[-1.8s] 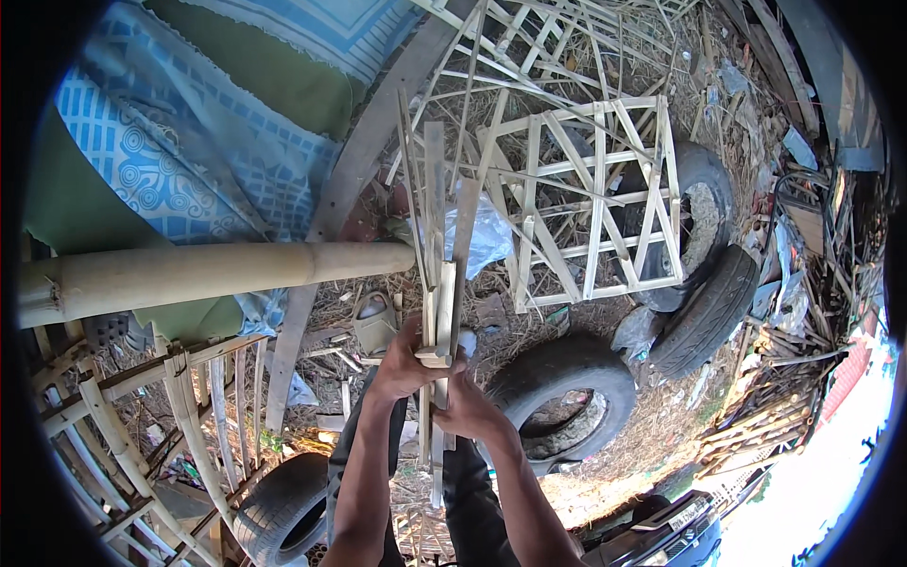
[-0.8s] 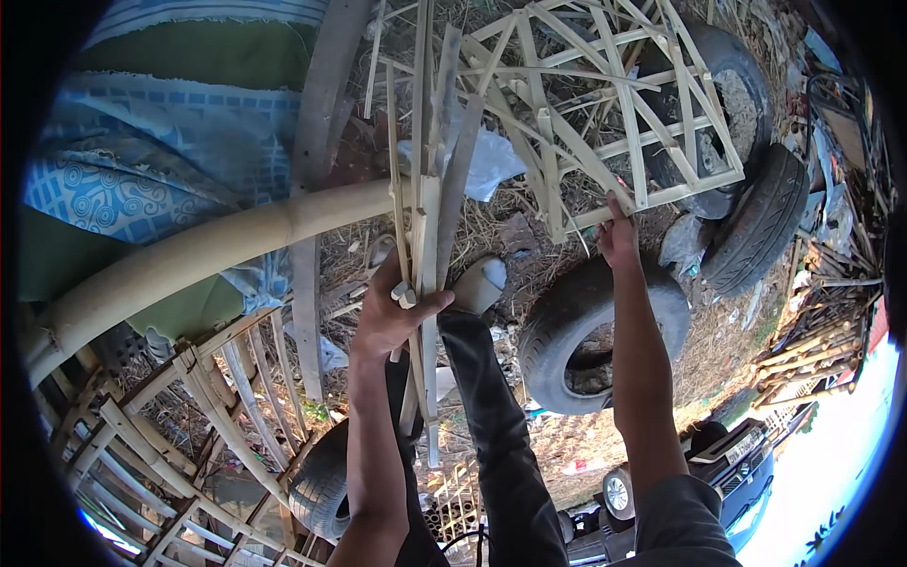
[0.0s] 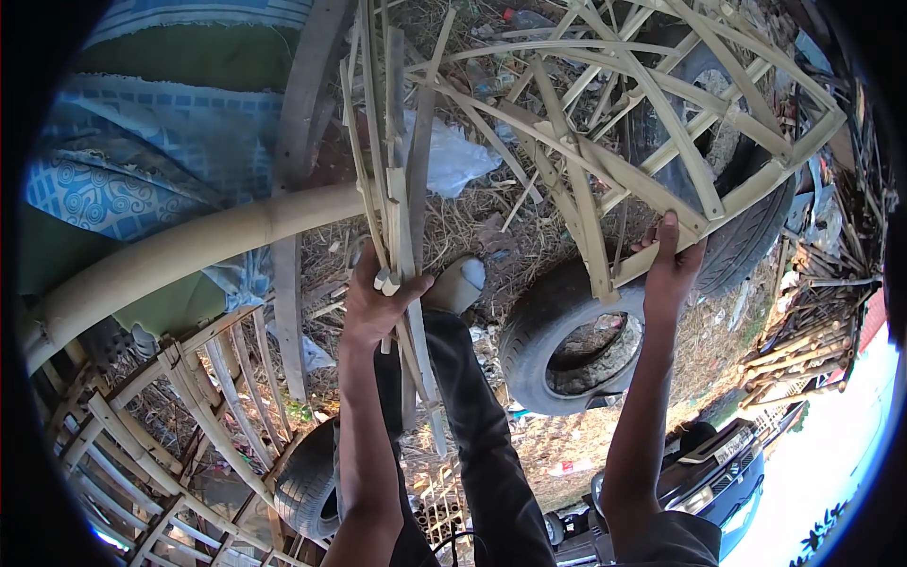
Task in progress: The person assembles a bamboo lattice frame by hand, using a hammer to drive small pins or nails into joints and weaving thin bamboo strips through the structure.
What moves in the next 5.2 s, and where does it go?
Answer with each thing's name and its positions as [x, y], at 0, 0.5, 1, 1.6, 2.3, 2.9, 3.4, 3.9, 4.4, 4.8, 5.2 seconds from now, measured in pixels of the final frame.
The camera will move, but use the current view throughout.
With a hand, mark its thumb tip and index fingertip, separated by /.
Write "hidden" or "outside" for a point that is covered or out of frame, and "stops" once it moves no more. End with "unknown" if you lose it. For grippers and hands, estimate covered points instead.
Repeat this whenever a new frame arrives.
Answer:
bundle of bamboo strips: [397, 227] [414, 229] [412, 232] [362, 246] [332, 240] [377, 247] [533, 266] [639, 357] [536, 528] outside outside
woven bamboo lattice frame: [655, 130] [664, 141] [624, 152] [671, 173] [621, 137] [572, 149] [559, 139] stops
left hand: [428, 280]/[401, 243] [443, 289]/[416, 242] [442, 290]/[414, 253] [394, 280]/[371, 253] [373, 276]/[350, 254] [420, 290]/[397, 263] [541, 320]/[513, 276] [603, 432]/[598, 376] [526, 561]/[537, 536] outside outside
right hand: [670, 216]/[670, 211] [744, 222]/[730, 236] [669, 307]/[675, 306] [737, 285]/[737, 299] [654, 265]/[673, 253] [529, 264]/[551, 253] [487, 351]/[463, 322] [562, 448]/[559, 398] [522, 545]/[521, 530] outside outside

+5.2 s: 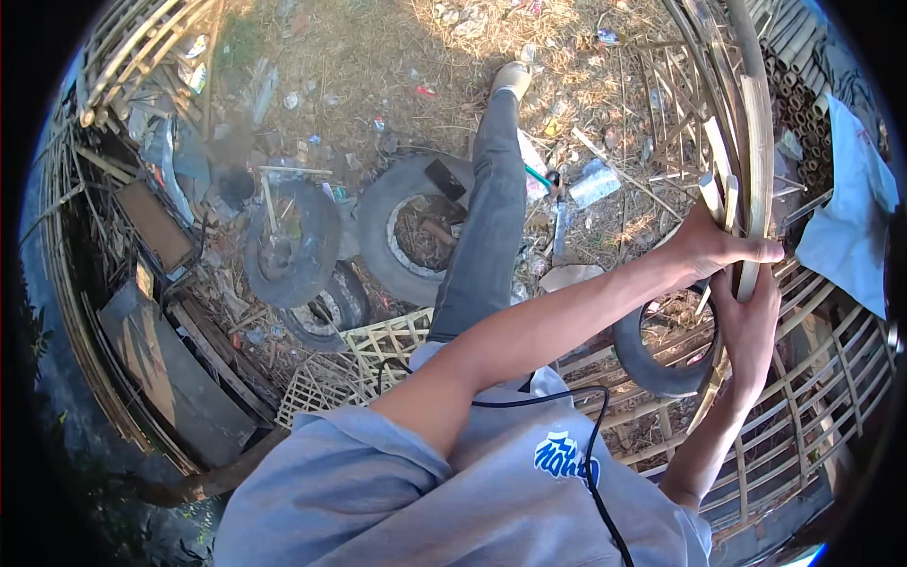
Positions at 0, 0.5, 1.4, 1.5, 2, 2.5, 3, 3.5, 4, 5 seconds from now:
bundle of bamboo strips: [743, 198] [564, 48] [591, 92] [590, 88] [596, 56] [586, 56] [494, 135] [444, 127] [370, 223] [359, 173]
left hand: [773, 260]/[761, 229] [599, 78]/[590, 65] [610, 63]/[600, 79] [609, 62]/[599, 76] [615, 61]/[599, 68] [594, 50]/[572, 59] [527, 43]/[527, 39] [509, 57]/[513, 63] [515, 60]/[520, 73] [527, 60]/[535, 71]
right hand: [721, 274]/[736, 262] [577, 100]/[600, 96] [585, 105]/[597, 105] [583, 102]/[595, 103] [580, 74]/[594, 79] [558, 54]/[569, 66] [464, 112]/[467, 128] [420, 97]/[416, 115] [384, 129]/[374, 140] [370, 158]/[358, 168]

